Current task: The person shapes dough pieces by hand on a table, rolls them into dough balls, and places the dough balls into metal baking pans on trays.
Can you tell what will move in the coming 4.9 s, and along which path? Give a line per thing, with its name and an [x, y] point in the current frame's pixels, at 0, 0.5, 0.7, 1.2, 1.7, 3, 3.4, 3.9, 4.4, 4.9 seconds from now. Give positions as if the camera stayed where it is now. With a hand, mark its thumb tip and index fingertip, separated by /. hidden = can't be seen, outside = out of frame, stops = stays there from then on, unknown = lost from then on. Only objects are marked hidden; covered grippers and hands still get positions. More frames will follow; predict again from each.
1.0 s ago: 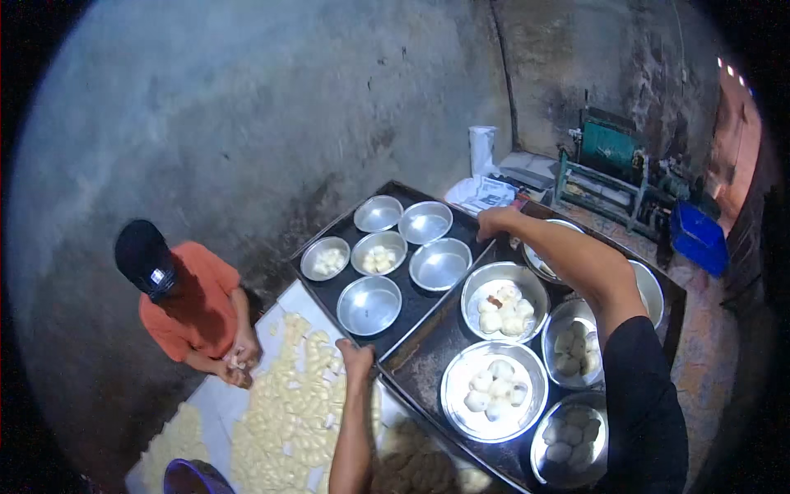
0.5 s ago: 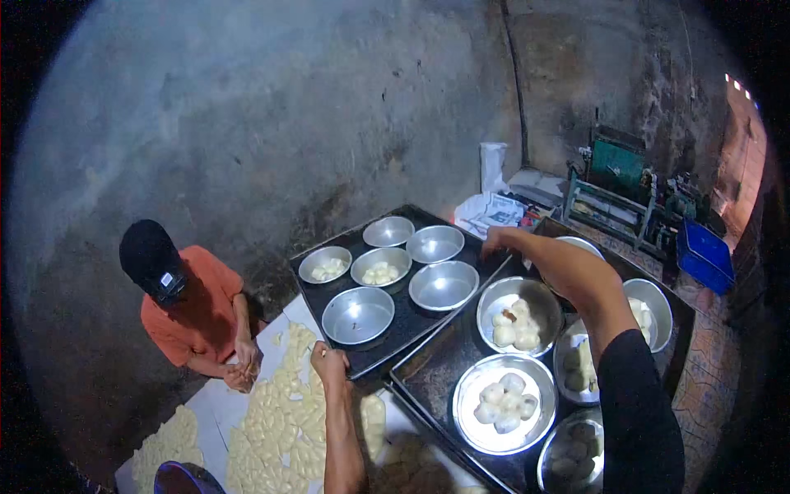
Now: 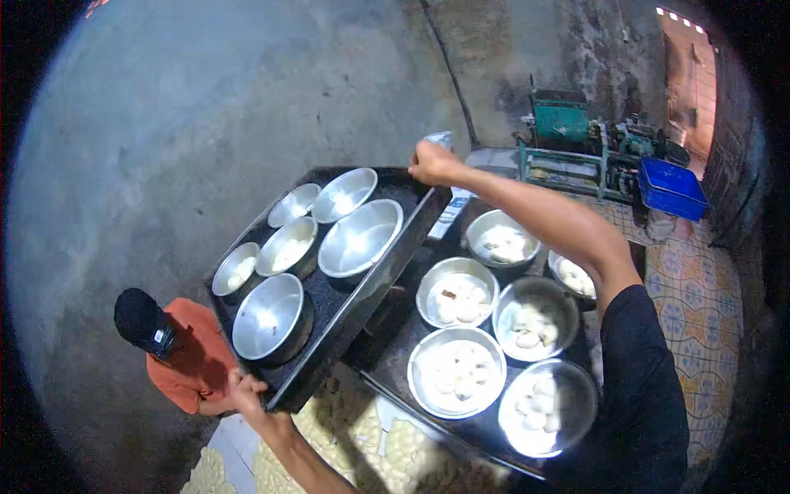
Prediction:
black baking tray with six round metal pans: [318, 266] [513, 338] [545, 340] [524, 347] [497, 350] stops
left hand: [262, 381]/[251, 377] [516, 489]/[475, 473] [555, 477]/[527, 465] [537, 461]/[473, 446] [514, 493]/[474, 483] outside outside outside outside outside
right hand: [418, 171]/[421, 167] [601, 193]/[601, 193] [626, 202]/[622, 199] [628, 217]/[614, 212] [666, 277]/[660, 255] outside outside outside outside outside

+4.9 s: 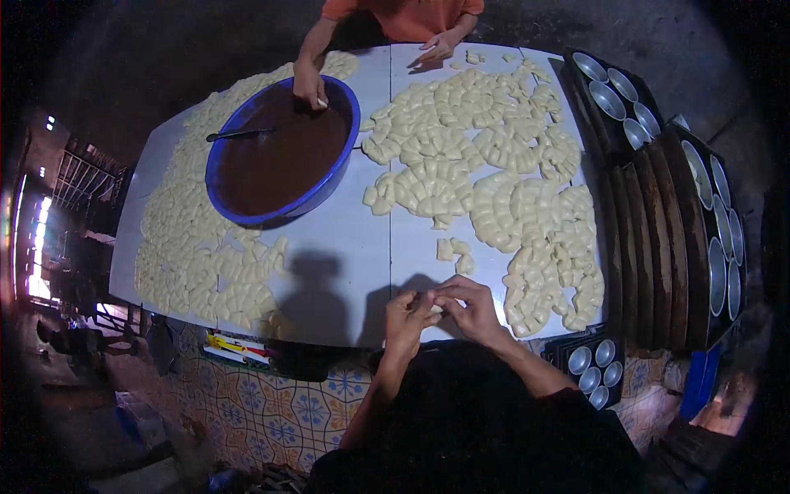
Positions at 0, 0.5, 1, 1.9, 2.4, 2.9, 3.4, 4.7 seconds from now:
small pale dough piece: [464, 264] [464, 264] [396, 219] [292, 154] [409, 245] [433, 277] [442, 288] [423, 292]
left hand: [433, 294]/[436, 295] [394, 304]/[383, 287] [414, 291]/[412, 271] [291, 145]/[298, 155] [361, 221]/[401, 222] [430, 286]/[431, 268] [434, 292]/[435, 286] [417, 294]/[415, 278]
right hand: [438, 302]/[434, 293] [432, 306]/[419, 282] [431, 296]/[429, 275] [434, 265]/[414, 231] [420, 244]/[408, 237] [439, 277]/[436, 268] [449, 278]/[447, 266] [456, 256]/[446, 242]

